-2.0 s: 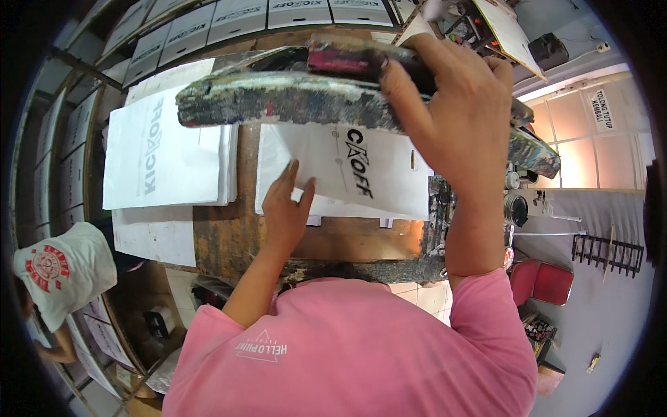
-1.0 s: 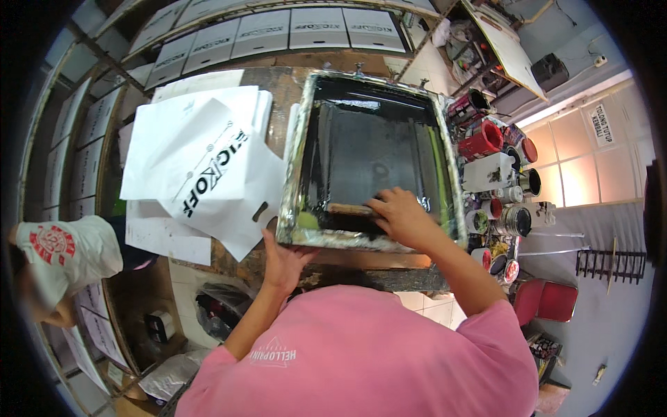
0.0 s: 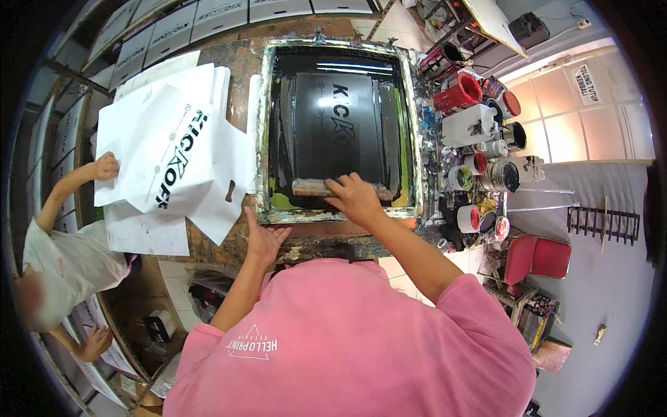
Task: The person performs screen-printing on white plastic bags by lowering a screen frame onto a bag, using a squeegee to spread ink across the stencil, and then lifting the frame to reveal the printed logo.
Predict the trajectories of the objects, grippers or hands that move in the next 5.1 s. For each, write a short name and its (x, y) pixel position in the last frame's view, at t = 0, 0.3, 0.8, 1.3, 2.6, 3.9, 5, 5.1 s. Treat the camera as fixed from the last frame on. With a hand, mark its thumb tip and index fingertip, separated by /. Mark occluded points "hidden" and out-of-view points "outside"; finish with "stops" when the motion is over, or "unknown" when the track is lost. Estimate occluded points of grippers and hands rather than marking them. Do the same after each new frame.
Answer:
ink-stained screen printing frame: (338, 130) (338, 130) (338, 130) (350, 141) (340, 78) (344, 72) (337, 128) (337, 128)
wooden squeegee: (342, 190) (337, 166) (336, 115) (361, 138) (357, 52) (364, 40) (342, 117) (346, 168)
white KICKOFF plastic bag: (334, 147) (334, 147) (334, 147) (334, 147) (184, 165) (169, 185) stops
left hand: (244, 206)/(271, 209) (245, 211)/(273, 215) (242, 214)/(270, 217) (254, 208)/(256, 170) (124, 213)/(109, 202) (355, 204)/(336, 164) (241, 221)/(270, 216) (242, 218)/(274, 213)
right hand: (328, 203)/(329, 184) (325, 180)/(323, 161) (323, 119)/(331, 112) (352, 147)/(362, 124) (361, 57)/(384, 47) (361, 46)/(389, 40) (329, 125)/(328, 111) (334, 181)/(333, 163)

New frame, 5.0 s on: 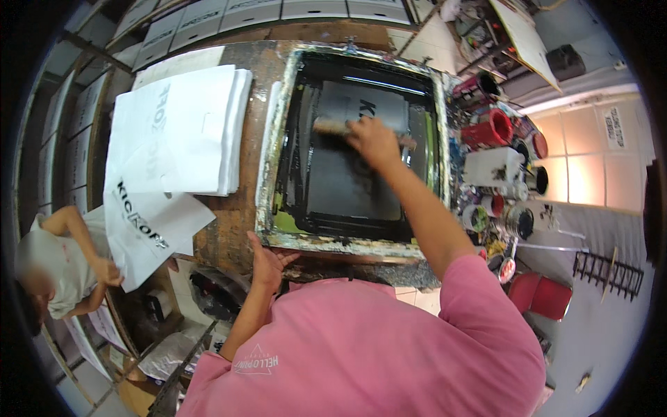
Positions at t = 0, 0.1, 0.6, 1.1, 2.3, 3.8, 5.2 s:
ink-stained screen printing frame: (356, 151) (356, 151) (356, 151) (356, 151) (365, 124) (358, 145) (358, 145)
wooden squeegee: (365, 136) (361, 192) (354, 222) (363, 102) (403, 112) (371, 125) (361, 109)
left hand: (246, 231)/(277, 227) (248, 229)/(281, 224) (255, 219)/(285, 225) (252, 226)/(280, 232) (320, 214)/(292, 183) (258, 225)/(288, 226) (259, 227)/(283, 231)
right hand: (350, 142)/(351, 127) (347, 203)/(348, 185) (341, 232)/(339, 214) (347, 106)/(351, 97) (401, 122)/(428, 100) (366, 132)/(360, 116) (345, 116)/(349, 104)

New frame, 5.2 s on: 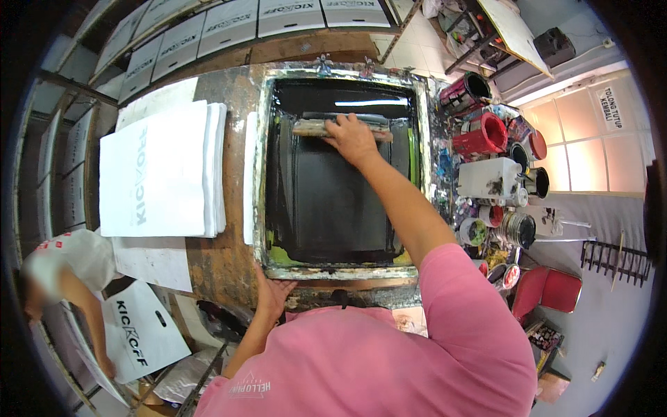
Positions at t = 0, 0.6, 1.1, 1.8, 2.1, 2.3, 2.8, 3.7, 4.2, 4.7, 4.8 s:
ink-stained screen printing frame: (341, 172) (342, 182) (344, 175) (313, 148) (326, 148) (321, 150) (324, 150) (342, 172) stops
wooden squeegee: (342, 130) (358, 259) (375, 220) (355, 162) (356, 168) (356, 174) (359, 183) (345, 130) (341, 248) (340, 145) (342, 125)
white KICKOFF plastic bag: hidden hidden (332, 215) (332, 215) (323, 215) (259, 226) (179, 237) stops
left hand: (253, 263)/(279, 262) (251, 272)/(275, 264) (305, 252)/(276, 223) (311, 237)/(282, 212) (259, 233)/(244, 214) (193, 245)/(172, 227) (117, 221)/(85, 216) (246, 271)/(272, 264) (250, 253)/(277, 255) (252, 264)/(276, 261) (251, 263)/(275, 259)
right hand: (326, 140)/(329, 127) (344, 269)/(347, 251) (353, 234)/(375, 198) (365, 186)/(394, 142) (368, 183)/(399, 152) (366, 189)/(396, 157) (368, 198)/(404, 136) (330, 140)/(335, 128) (331, 257)/(332, 240) (329, 155)/(329, 141) (328, 134)/(331, 121)

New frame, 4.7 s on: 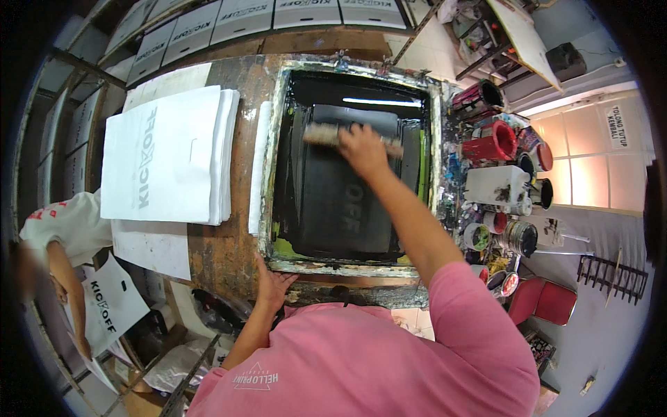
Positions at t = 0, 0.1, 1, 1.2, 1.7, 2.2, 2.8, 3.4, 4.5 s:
ink-stained screen printing frame: (354, 167) (354, 167) (351, 162) (347, 153) (358, 126) (369, 131) (351, 148) (355, 145) (350, 166)
wooden squeegee: (353, 141) (357, 120) (380, 188) (379, 164) (395, 105) (402, 116) (377, 131) (385, 131) (359, 108)
white KICKOFF plastic bag: (334, 218) (334, 218) (334, 218) (334, 218) (284, 217) (177, 176) (157, 243) stops
left hand: (254, 253)/(277, 253) (254, 252)/(277, 251) (306, 242)/(274, 211) (312, 243)/(281, 214) (212, 224)/(184, 199) (124, 204)/(112, 192) (378, 261)/(377, 216) (378, 260)/(378, 219) (241, 257)/(275, 253)
right hand: (341, 150)/(343, 135) (342, 128)/(346, 116) (371, 203)/(408, 181) (379, 179)/(421, 158) (395, 118)/(438, 107) (395, 130)/(433, 96) (393, 140)/(439, 146) (403, 141)/(448, 145) (347, 115)/(351, 104)

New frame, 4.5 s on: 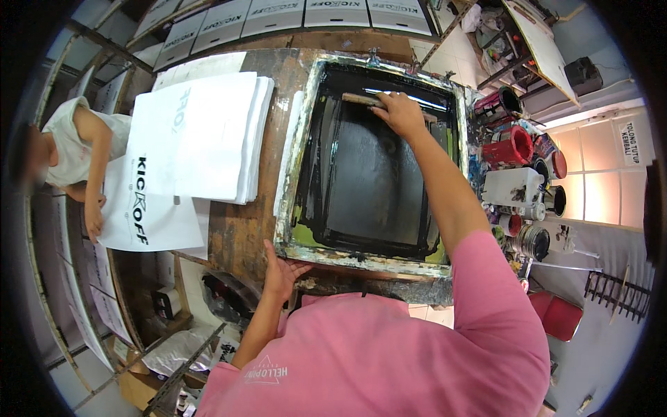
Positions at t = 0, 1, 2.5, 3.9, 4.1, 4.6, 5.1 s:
ink-stained screen printing frame: (375, 162) (375, 162) (382, 123) (404, 121) (393, 110) (402, 100) (379, 163)
wooden squeegee: (386, 105) (379, 171) (426, 121) (437, 111) (430, 85) (397, 165) (382, 196)
left hand: (263, 238)/(295, 239) (273, 233)/(300, 240) (339, 222)/(298, 194) (286, 193)/(268, 161) (392, 263)/(400, 218) (389, 262)/(397, 220) (249, 233)/(286, 226)
right hand: (375, 111)/(378, 101) (369, 182)/(370, 164) (427, 140)/(459, 114) (436, 123)/(470, 104) (441, 99)/(474, 93) (451, 84)/(484, 97) (380, 206)/(376, 184)

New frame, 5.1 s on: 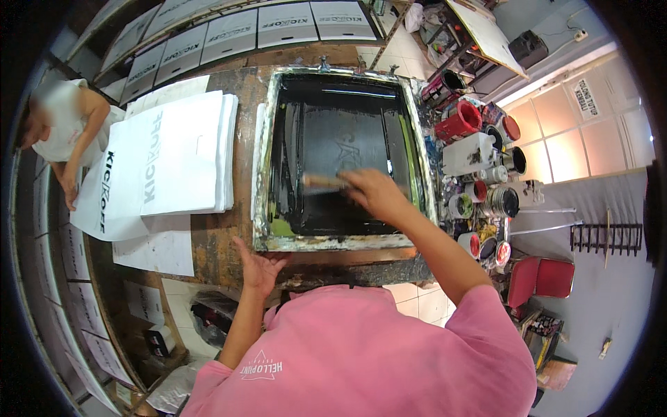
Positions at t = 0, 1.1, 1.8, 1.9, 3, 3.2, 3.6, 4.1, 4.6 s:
ink-stained screen printing frame: (342, 156) (340, 157) (340, 157) (340, 157) (343, 93) (348, 98) (346, 103) (351, 107) (338, 103)
wooden squeegee: (349, 185) (345, 234) (350, 204) (354, 214) (371, 67) (373, 82) (369, 94) (374, 82) (369, 74)
white KICKOFF plastic bag: hidden hidden hidden hidden (326, 154) (315, 169) (197, 204) (167, 192) (167, 192)
left hand: (231, 236)/(264, 230) (247, 233)/(273, 240) (246, 242)/(273, 249) (246, 241)/(272, 246) (291, 187)/(275, 169) (260, 205)/(242, 185) (143, 217)/(123, 204) (349, 239)/(343, 198) (370, 256)/(367, 214)
right hand: (348, 194)/(342, 175) (333, 241)/(332, 223) (344, 208)/(349, 196) (346, 218)/(350, 205) (377, 72)/(399, 55) (377, 87)/(399, 69) (372, 99)/(395, 86) (373, 91)/(400, 74) (379, 81)/(402, 57)

